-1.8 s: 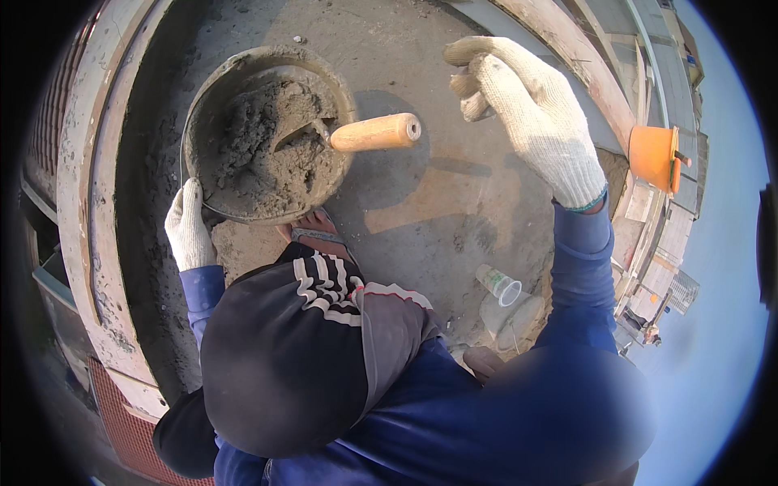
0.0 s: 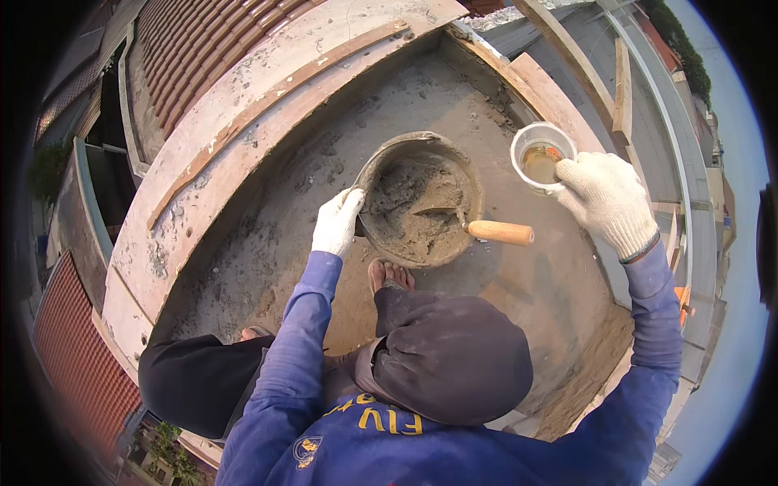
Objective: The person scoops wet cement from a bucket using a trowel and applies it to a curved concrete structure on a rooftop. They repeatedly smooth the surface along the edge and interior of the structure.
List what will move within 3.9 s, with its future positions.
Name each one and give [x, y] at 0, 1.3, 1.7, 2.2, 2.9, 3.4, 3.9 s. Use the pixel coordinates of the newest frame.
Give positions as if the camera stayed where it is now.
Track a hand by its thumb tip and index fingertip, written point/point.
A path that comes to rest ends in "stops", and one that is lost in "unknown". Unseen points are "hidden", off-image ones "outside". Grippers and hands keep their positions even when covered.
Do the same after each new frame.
cement bucket: [419, 200] [419, 201] [421, 200] [419, 202] [423, 204] [447, 193] [441, 195]
wooden-handled trowel: [467, 224] [467, 224] [467, 224] [467, 224] [457, 222] [486, 165] [484, 205]
clear plastic cup: [542, 158] [506, 192] [537, 189] [526, 204] hidden hidden [524, 200]
left hand: [357, 194]/[362, 191] [360, 195]/[364, 193] [360, 194]/[364, 193] [370, 193]/[372, 191] [379, 180]/[390, 179] [399, 173]/[407, 170] [393, 169]/[398, 165]
right hand: [557, 194]/[570, 181] [521, 214]/[532, 208] [540, 208]/[553, 200] [534, 221]/[543, 212] [485, 225]/[496, 207] [510, 170]/[522, 157] [508, 237]/[518, 226]

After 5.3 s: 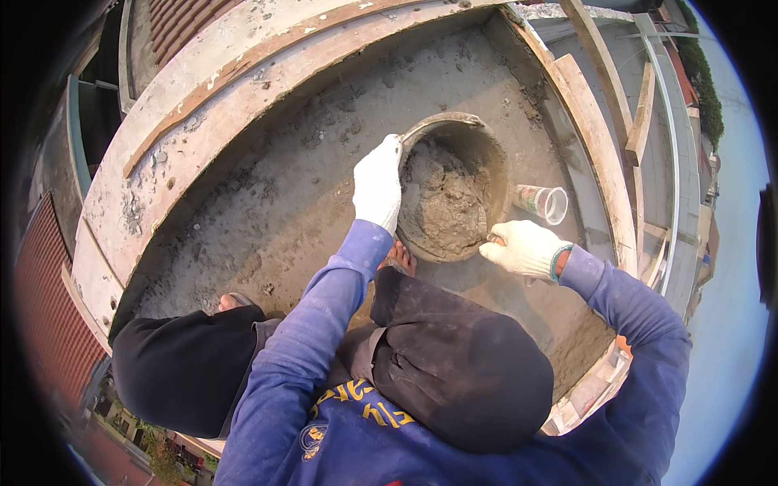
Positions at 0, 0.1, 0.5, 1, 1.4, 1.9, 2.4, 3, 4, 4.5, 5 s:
cement bucket: [450, 187] [453, 189] [468, 204] [455, 187] [457, 182] [456, 184] [466, 202] [464, 194] [462, 189] [474, 201] [469, 192]
wooden-handled trowel: [484, 236] [480, 241] [481, 258] [481, 237] [498, 141] [492, 213] [474, 241] [504, 201] [507, 233] [492, 244] [477, 243]
left hand: [392, 146]/[398, 143] [399, 152]/[406, 147] [437, 163]/[442, 153] [415, 126]/[415, 136] [429, 115]/[428, 138] [427, 124]/[424, 140] [449, 153]/[448, 150] [426, 134]/[428, 147] [428, 136]/[431, 148] [451, 157]/[453, 152] [423, 147]/[428, 156]
right hand: [484, 248]/[502, 250] [474, 257]/[489, 266] [489, 250]/[486, 269] [515, 255]/[497, 266] [529, 185]/[527, 165] [509, 259]/[518, 241] [472, 253]/[480, 254] [519, 246]/[529, 243] [527, 261]/[541, 250] [494, 255]/[509, 254] [484, 267]/[493, 263]

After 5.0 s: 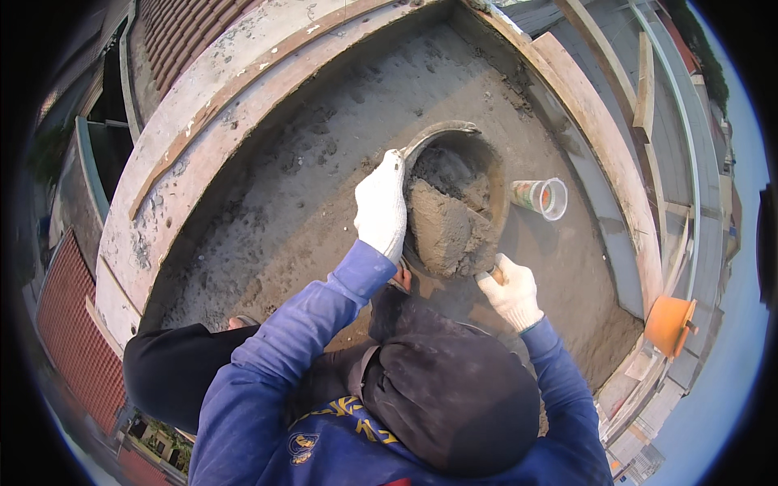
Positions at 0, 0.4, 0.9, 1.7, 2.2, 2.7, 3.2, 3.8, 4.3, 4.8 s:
cement bucket: [455, 197] [439, 197] stops
wooden-handled trowel: [468, 249] [466, 227] [364, 200] [227, 202] [255, 209] [220, 212] [259, 198] [249, 186] [317, 144] [492, 190]
left hand: [390, 158]/[402, 166] [362, 158]/[380, 174] [230, 304]/[222, 314] [268, 334]/[273, 327] [267, 319]/[277, 308] [273, 314]/[283, 305] [276, 314]/[284, 309] [274, 314]/[279, 310] [272, 307]/[276, 305] [269, 301]/[270, 299]
right hand: [477, 274]/[489, 269] [478, 263]/[477, 253] [396, 229]/[403, 213] [253, 209]/[275, 205] [281, 209]/[285, 198] [246, 224]/[254, 212] [282, 193]/[286, 179] [274, 187]/[275, 175] [338, 160]/[326, 137] [507, 256]/[507, 252]

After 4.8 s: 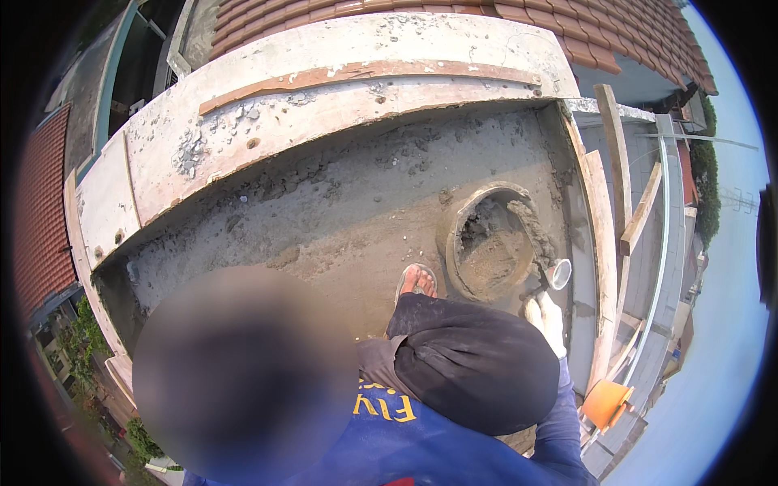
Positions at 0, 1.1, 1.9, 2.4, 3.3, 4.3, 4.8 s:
wooden-handled trowel: [535, 253] [346, 159] [458, 96] [555, 237] [314, 179] [344, 164] [324, 162]
left hand: [272, 275]/[268, 273] [271, 295]/[277, 293] [275, 289]/[276, 289] [270, 282]/[271, 281] [281, 290]/[282, 284] [276, 291]/[273, 291] [260, 294]/[262, 281]
right hand: [531, 303]/[529, 301] [376, 167]/[386, 159] [476, 149]/[473, 138] [544, 283]/[551, 273] [343, 199]/[353, 188] [379, 180]/[387, 169] [354, 180]/[365, 169]

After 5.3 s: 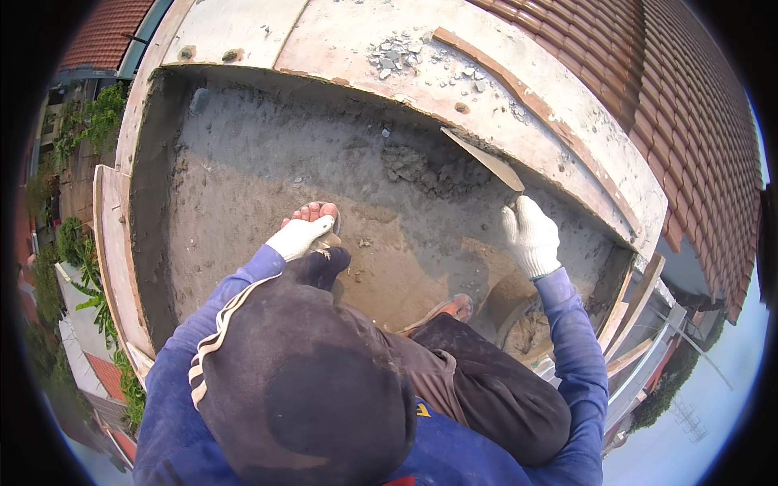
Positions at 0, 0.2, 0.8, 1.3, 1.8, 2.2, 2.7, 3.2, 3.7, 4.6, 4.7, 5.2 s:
wooden-handled trowel: [496, 170] [501, 179] [441, 141] [401, 132] [393, 138] [285, 104] [237, 115] [237, 96] [216, 100] [269, 85] [310, 115] [256, 151]
left hand: [328, 225]/[322, 220] [318, 232]/[317, 214] [321, 227]/[323, 211] [339, 236]/[339, 214] [336, 230]/[326, 206] [220, 217]/[201, 209] [229, 220]/[206, 210] stops
right hand: [505, 212]/[514, 209] [518, 213]/[526, 207] [451, 186]/[464, 188] [412, 163]/[427, 164] [411, 192]/[421, 184] [290, 143]/[304, 148] [244, 160]/[260, 153] [235, 136]/[250, 127] [228, 143]/[242, 127] [269, 150]/[281, 138] [314, 172]/[326, 163] [286, 190]/[300, 184]

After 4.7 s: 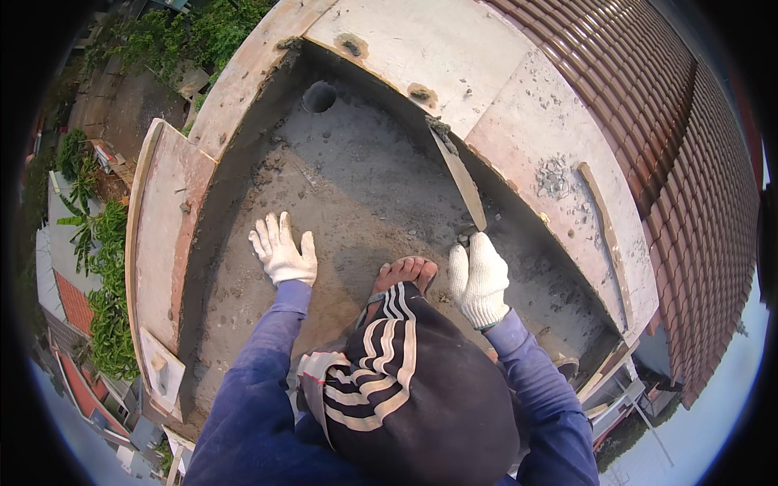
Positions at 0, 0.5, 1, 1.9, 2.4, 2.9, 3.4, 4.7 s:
wooden-handled trowel: [464, 188] [392, 191] [474, 182] [474, 206] [442, 154] [462, 188] [435, 149] [347, 158]
right hand: [455, 246]/[465, 240] [415, 246]/[423, 240] [475, 225]/[488, 222] [480, 247]/[491, 243] [448, 195]/[461, 191] [467, 227]/[478, 224] [442, 193]/[454, 186] [364, 190]/[362, 202]

